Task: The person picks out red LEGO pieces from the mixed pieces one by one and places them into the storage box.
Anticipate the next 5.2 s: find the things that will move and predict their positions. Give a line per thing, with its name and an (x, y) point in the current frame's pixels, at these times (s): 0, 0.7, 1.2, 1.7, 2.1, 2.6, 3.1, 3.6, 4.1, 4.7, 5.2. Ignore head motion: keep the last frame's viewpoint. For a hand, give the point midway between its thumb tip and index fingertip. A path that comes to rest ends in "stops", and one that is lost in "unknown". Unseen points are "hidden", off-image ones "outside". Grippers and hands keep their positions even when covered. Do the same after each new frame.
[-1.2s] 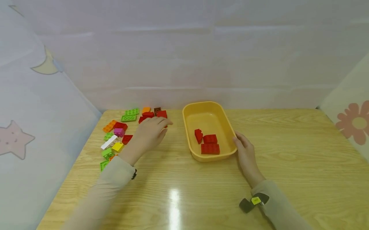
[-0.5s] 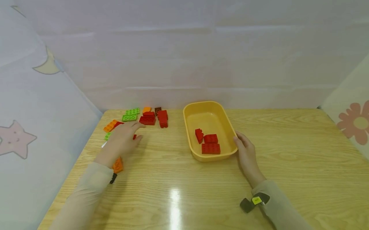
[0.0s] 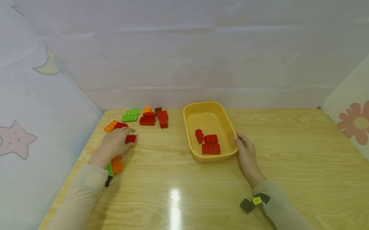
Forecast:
red rectangular LEGO brick: (131, 139) (130, 139) (134, 135) (143, 132) (152, 130) (163, 128) (172, 124) (183, 121) (193, 119) (200, 116) (202, 120)
left hand: (137, 138) (136, 140) (141, 137) (149, 132) (159, 130) (169, 128) (179, 124) (190, 121) (199, 119) (207, 116) (205, 121)

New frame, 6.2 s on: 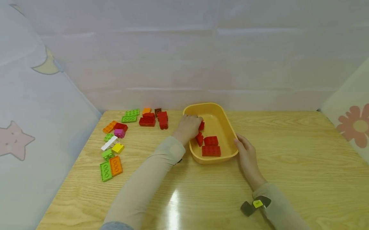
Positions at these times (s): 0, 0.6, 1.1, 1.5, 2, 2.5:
left hand: (204, 125) (204, 123) (205, 119) (200, 116) (184, 115) (161, 115)

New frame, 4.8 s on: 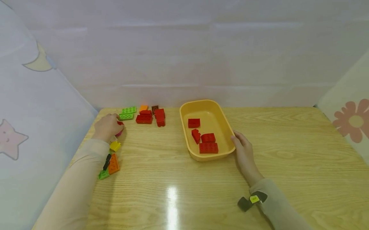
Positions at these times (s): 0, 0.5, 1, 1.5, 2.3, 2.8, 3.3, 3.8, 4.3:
red LEGO brick: (120, 123) (120, 119) (122, 117) (132, 114) (151, 111) (168, 107) (186, 111) (199, 121) (205, 128)
left hand: (123, 123) (125, 120) (127, 117) (137, 114) (158, 110) (174, 106) (194, 111) (207, 120) (213, 129)

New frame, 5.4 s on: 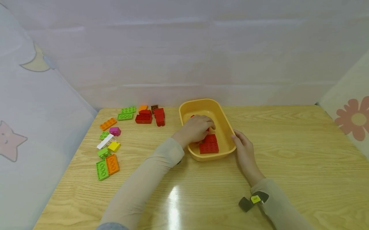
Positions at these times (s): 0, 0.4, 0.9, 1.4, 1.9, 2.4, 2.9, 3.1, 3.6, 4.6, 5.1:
red curved LEGO piece: (145, 112) (145, 112) (145, 112) (145, 112) (145, 112) (145, 112) (146, 112) (146, 112) (148, 112) (148, 104) (163, 102)
left hand: (216, 130) (213, 125) (200, 118) (176, 112) (158, 113) (153, 111) (150, 110) (151, 111) (152, 111) (153, 103) (170, 101)

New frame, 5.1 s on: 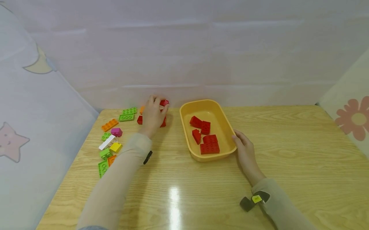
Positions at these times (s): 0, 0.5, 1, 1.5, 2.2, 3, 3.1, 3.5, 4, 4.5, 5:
red curved LEGO piece: (164, 103) (186, 106) (219, 127) (224, 138) (222, 143) stops
left hand: (171, 102) (194, 106) (226, 128) (231, 141) (230, 147) (232, 134) (232, 130) (215, 119) (196, 112) (167, 110) (165, 117)

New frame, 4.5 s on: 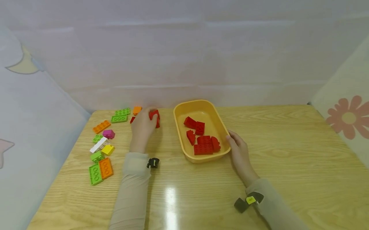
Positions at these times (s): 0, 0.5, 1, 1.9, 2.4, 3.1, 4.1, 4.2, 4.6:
red chunky LEGO block: (157, 122) (157, 122) (156, 120) (156, 115) (162, 110) (180, 112) (204, 124) (205, 125) (209, 129)
left hand: (161, 111) (159, 118) (159, 119) (160, 114) (165, 110) (183, 113) (207, 126) (208, 128) (212, 132)

